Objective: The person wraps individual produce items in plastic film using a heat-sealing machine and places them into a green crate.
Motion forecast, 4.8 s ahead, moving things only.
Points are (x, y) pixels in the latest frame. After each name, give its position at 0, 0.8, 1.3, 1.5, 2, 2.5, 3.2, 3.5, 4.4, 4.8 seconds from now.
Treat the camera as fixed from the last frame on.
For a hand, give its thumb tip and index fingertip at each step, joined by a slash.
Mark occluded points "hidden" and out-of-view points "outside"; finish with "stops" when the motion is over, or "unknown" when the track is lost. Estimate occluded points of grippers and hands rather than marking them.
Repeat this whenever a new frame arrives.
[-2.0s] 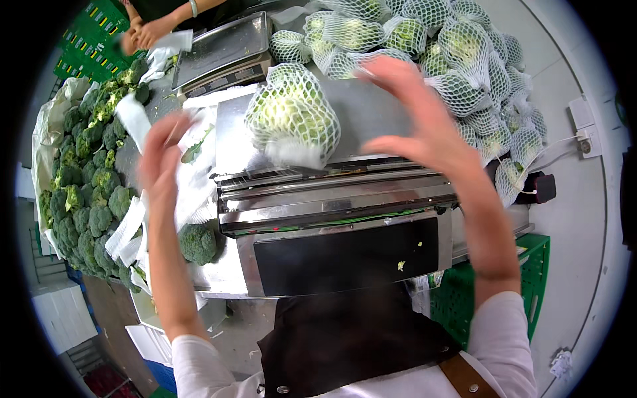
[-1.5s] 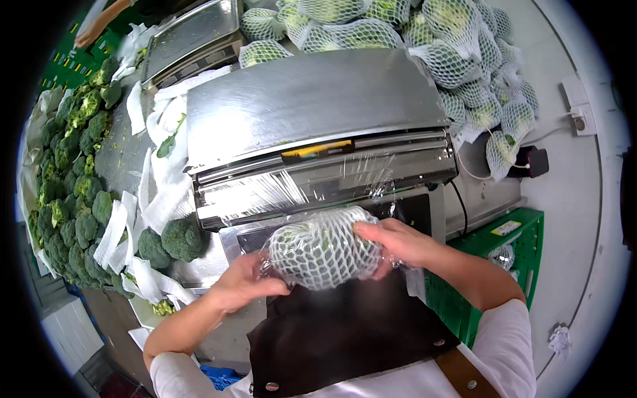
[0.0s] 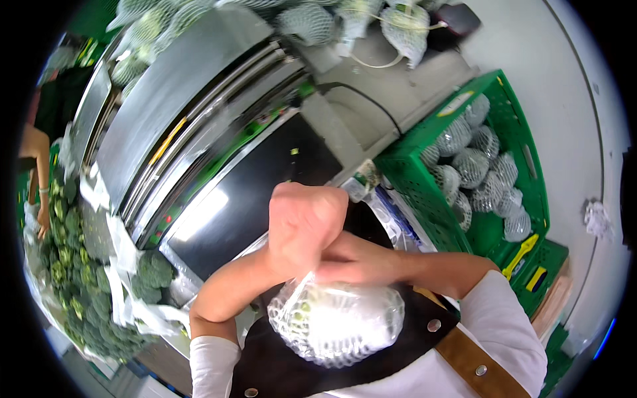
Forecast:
broccoli in white foam net: (336, 320) (505, 229) (485, 223) (490, 215) stops
broccoli in white foam net: hidden hidden (44, 108) (44, 108) (44, 108) (99, 152) (177, 230) (258, 263) (438, 341) (498, 239)
left hand: (345, 229)/(325, 242) (429, 192)/(430, 178) (337, 206)/(342, 196) (232, 209)/(232, 200) (141, 240)/(139, 230) (142, 184)/(125, 153) (199, 261)/(207, 269) (249, 268)/(257, 268) (391, 308)/(405, 310) (397, 183)/(418, 170)
right hand: (312, 271)/(305, 276) (501, 244)/(513, 232) (486, 230)/(493, 233) (495, 158)/(500, 153) (229, 121)/(214, 126) (139, 153)/(138, 109) (273, 200)/(284, 201) (302, 224)/(308, 235) (341, 270)/(331, 267) (433, 270)/(433, 187)

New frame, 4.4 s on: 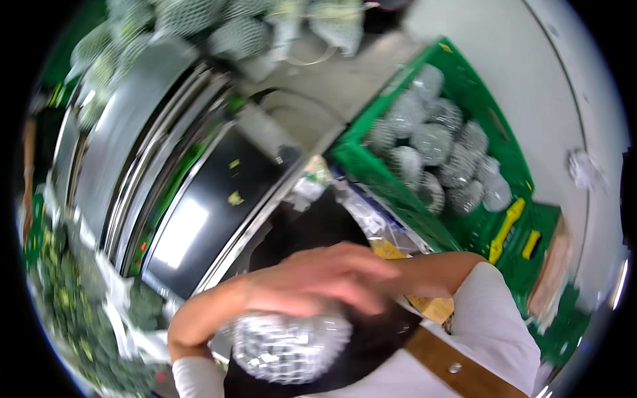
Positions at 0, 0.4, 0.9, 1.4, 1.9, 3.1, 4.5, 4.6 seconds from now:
broccoli in white foam net: (289, 343) (405, 217) (459, 215) (450, 214) hidden hidden hidden hidden
broccoli in white foam net: hidden hidden hidden hidden (74, 163) (74, 163) (253, 275) (255, 276)
left hand: (318, 305)/(354, 306) (303, 173)/(342, 155) (353, 217)/(361, 201) (346, 218)/(350, 209) (129, 263)/(122, 258) (69, 253)/(64, 241) (247, 271)/(247, 265) (245, 270)/(244, 269)
right hand: (300, 272)/(292, 270) (383, 258)/(374, 170) (446, 236)/(465, 207) (453, 240)/(471, 215) (214, 114)/(204, 105) (93, 125)/(77, 83) (247, 256)/(245, 259) (245, 259)/(245, 263)

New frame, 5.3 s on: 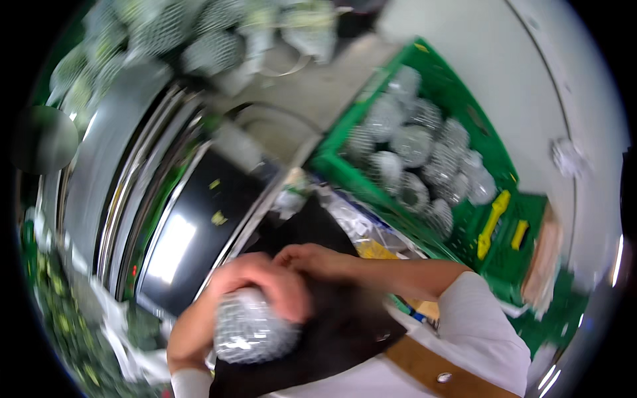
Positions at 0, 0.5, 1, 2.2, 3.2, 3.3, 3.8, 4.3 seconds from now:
broccoli in white foam net: (254, 326) (483, 191) (466, 212) hidden hidden hidden hidden (465, 206)
broccoli in white foam net: hidden hidden (69, 172) (62, 200) (245, 286) (250, 286) (202, 360) (296, 344)
left hand: (228, 256)/(287, 307) (338, 197)/(343, 175) (309, 221)/(314, 208) (83, 217)/(65, 188) (222, 304)/(229, 304) (236, 294)/(237, 287) (129, 300)/(158, 306) (255, 268)/(302, 320)
right hand: (282, 268)/(272, 264) (466, 214)/(490, 188) (463, 205)/(471, 216) (90, 193)/(78, 158) (265, 246)/(267, 251) (253, 267)/(251, 262) (205, 331)/(203, 332) (324, 300)/(316, 277)

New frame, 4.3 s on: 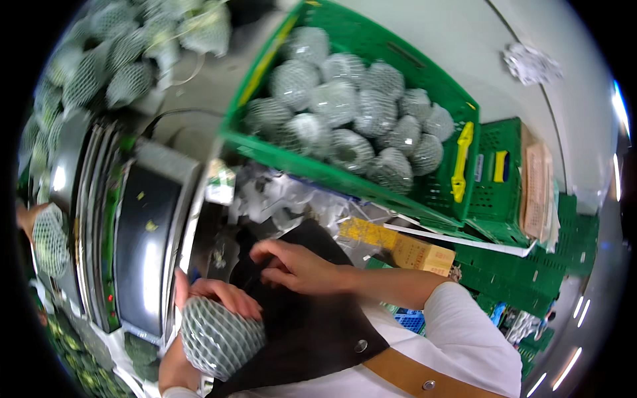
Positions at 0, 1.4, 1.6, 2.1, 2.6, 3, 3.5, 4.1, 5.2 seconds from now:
broccoli in white foam net: (221, 336) (424, 187) stops
strip of green and white labels: (220, 182) (220, 182) (221, 185) (261, 231) (328, 213) (320, 216) (290, 195) (298, 189) (325, 139)
green and white sticker label: hidden hidden hidden hidden hidden (318, 89) (267, 119) stops
left hand: (181, 264)/(234, 311) (221, 243)/(222, 239) (217, 239)/(215, 234) (250, 232)/(250, 226) (310, 226)/(301, 221) (302, 221)/(302, 227) (276, 223)/(270, 218) (270, 191)/(276, 220) (311, 159)/(307, 160)
right hand: (267, 287)/(254, 264) (251, 221)/(252, 206) (218, 190)/(221, 188) (294, 236)/(296, 219) (325, 198)/(327, 190) (326, 79)/(328, 81) (284, 152)/(279, 134) (303, 82)/(305, 91) (329, 137)/(328, 129)

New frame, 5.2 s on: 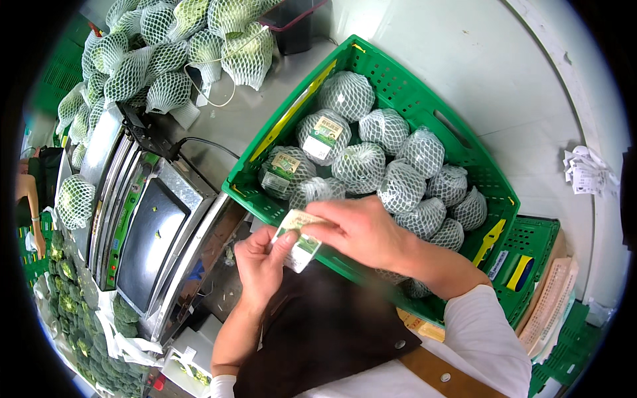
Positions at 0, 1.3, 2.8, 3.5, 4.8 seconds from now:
strip of green and white labels: (298, 241) (340, 246) (307, 299) (307, 325) (371, 293)
green and white sticker label: hidden hidden (329, 264) (322, 210) (322, 210)
left hand: (294, 241)/(295, 238) (326, 270)/(323, 264) (297, 301)/(296, 300) (305, 308)/(305, 303) (357, 305)/(354, 292)
right hand: (309, 234)/(313, 222) (384, 133)/(402, 111) (338, 256)/(344, 248) (323, 319)/(326, 305) (398, 206)/(417, 176)

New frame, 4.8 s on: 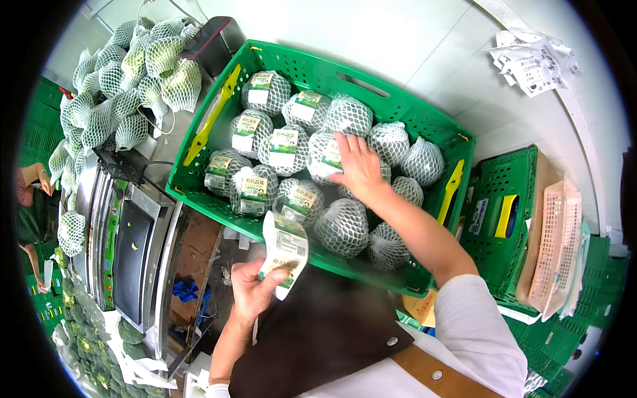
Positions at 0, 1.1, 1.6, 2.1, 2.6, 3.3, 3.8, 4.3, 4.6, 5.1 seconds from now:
strip of green and white labels: (284, 254) (311, 235) (321, 245) (336, 267) (311, 276) (296, 306) (300, 297) (323, 302) (323, 298) (327, 285)
green and white sticker label: hidden hidden hidden hidden hidden hidden hidden (385, 256) (392, 255) (402, 253)
left hand: (286, 274)/(285, 262) (297, 266)/(296, 253) (315, 261)/(315, 256) (329, 271)/(328, 256) (301, 305)/(303, 293) (295, 303)/(298, 296) (289, 317)/(291, 307) (310, 310)/(314, 302) (307, 311)/(313, 303) (318, 295)/(322, 287)
right hand: (329, 174)/(339, 139) (323, 200)/(321, 176) (394, 143)/(401, 136) (348, 268)/(341, 250) (370, 197)/(387, 164) (314, 300)/(316, 292) (330, 260)/(341, 220) (394, 250)/(399, 243) (370, 261)/(377, 235) (408, 213)/(413, 209)

